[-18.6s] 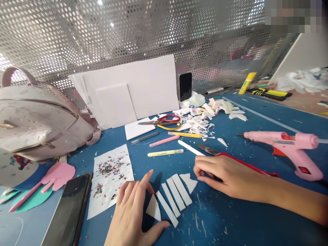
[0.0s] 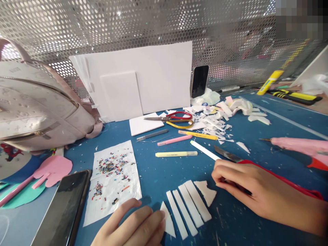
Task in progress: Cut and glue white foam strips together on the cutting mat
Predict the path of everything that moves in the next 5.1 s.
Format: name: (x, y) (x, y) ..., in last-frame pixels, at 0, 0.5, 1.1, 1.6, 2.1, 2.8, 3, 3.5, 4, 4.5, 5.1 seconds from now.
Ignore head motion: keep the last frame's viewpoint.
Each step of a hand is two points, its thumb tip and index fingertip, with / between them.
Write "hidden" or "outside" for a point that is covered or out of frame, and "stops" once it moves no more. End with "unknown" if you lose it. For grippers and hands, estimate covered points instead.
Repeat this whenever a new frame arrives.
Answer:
white foam triangle: hidden (166, 220) (167, 224) (167, 227) stops

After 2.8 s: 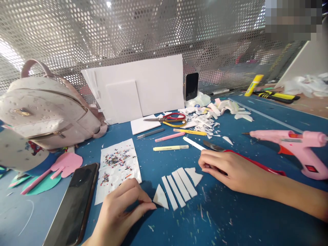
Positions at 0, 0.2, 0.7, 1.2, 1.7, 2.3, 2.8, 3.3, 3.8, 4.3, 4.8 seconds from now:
left hand: (153, 200)/(149, 207) (146, 192)/(152, 202) (145, 192)/(153, 197) (148, 194)/(149, 191) (154, 200)/(142, 206) (146, 193)/(158, 196) (152, 195)/(144, 201) (154, 198)/(141, 204) (156, 200)/(143, 206) (143, 192)/(151, 194) (147, 200)/(131, 210)

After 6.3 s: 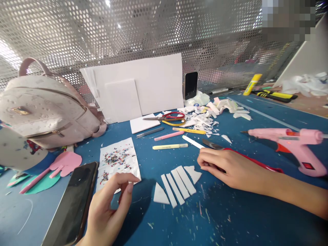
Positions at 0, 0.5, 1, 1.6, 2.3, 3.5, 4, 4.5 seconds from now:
left hand: (128, 183)/(136, 183) (111, 178)/(122, 178) (91, 179)/(94, 180) (123, 187)/(132, 180) (125, 188)/(138, 183) (131, 190)/(138, 187) (131, 187)/(138, 186) unknown

